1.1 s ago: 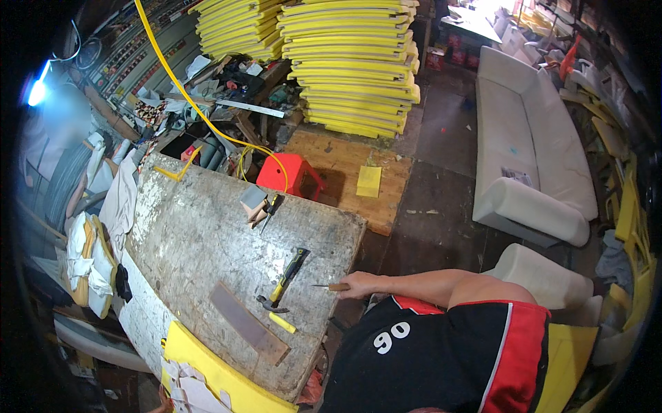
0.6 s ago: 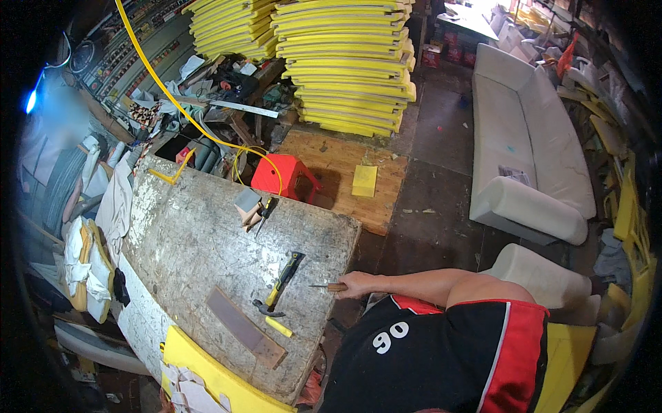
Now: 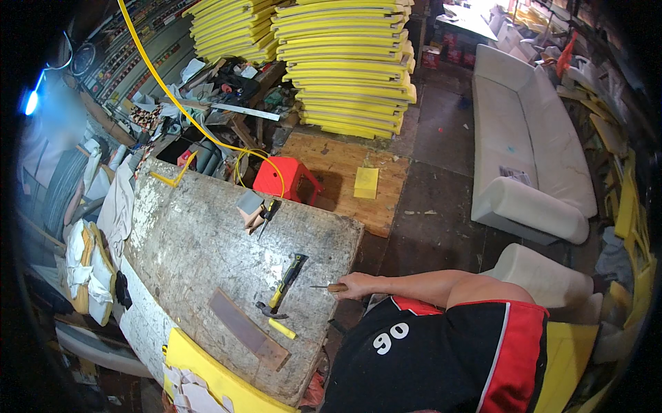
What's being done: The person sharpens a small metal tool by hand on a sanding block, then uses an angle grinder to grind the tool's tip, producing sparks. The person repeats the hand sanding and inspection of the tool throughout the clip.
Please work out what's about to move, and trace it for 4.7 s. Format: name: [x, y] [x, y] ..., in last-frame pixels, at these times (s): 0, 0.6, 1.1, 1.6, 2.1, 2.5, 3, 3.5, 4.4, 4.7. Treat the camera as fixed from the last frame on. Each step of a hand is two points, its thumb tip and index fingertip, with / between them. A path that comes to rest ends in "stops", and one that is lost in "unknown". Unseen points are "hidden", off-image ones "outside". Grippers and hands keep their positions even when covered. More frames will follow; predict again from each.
wooden-handled metal tool: [332, 288] [322, 297] [331, 294] [324, 303] [300, 312] [299, 284] stops
yellow utility knife: [281, 328] [281, 328] [281, 328] [281, 328] [281, 328] [281, 328] [281, 328] [294, 330] [278, 387] [273, 383]
left hand: [330, 354]/[322, 351] [332, 361]/[326, 356] [358, 400]/[355, 394] [390, 409]/[385, 401] [422, 402]/[416, 394] [416, 400]/[409, 393] [406, 403]/[399, 394] [453, 389]/[447, 385] [463, 402]/[456, 404] outside
right hand: [336, 299]/[343, 291] [330, 306]/[332, 297] [334, 304]/[331, 293] [332, 309]/[331, 297] [306, 306]/[298, 302] [311, 279]/[296, 272] [308, 328]/[296, 328] [303, 328]/[298, 330] [283, 389]/[268, 386] [351, 410]/[342, 405]

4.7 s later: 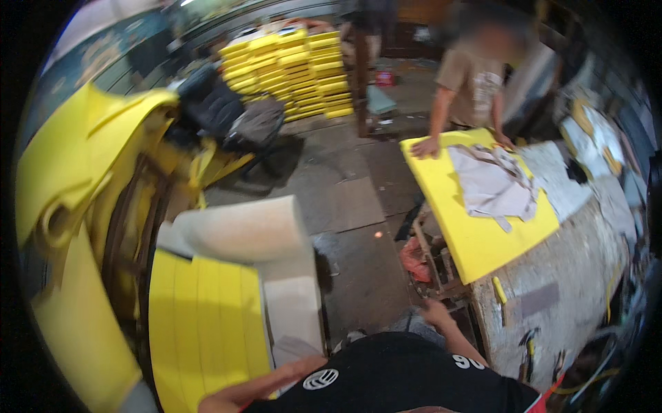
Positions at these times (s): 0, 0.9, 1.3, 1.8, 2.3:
left hand: [329, 379]/[330, 372] [329, 305]/[333, 305] [317, 225]/[319, 232] [297, 170]/[300, 175] [259, 51]/[255, 49]
right hand: [417, 312]/[423, 305] [376, 223]/[375, 220] [356, 185]/[357, 186] [379, 169]/[385, 172] [347, 136]/[352, 139]

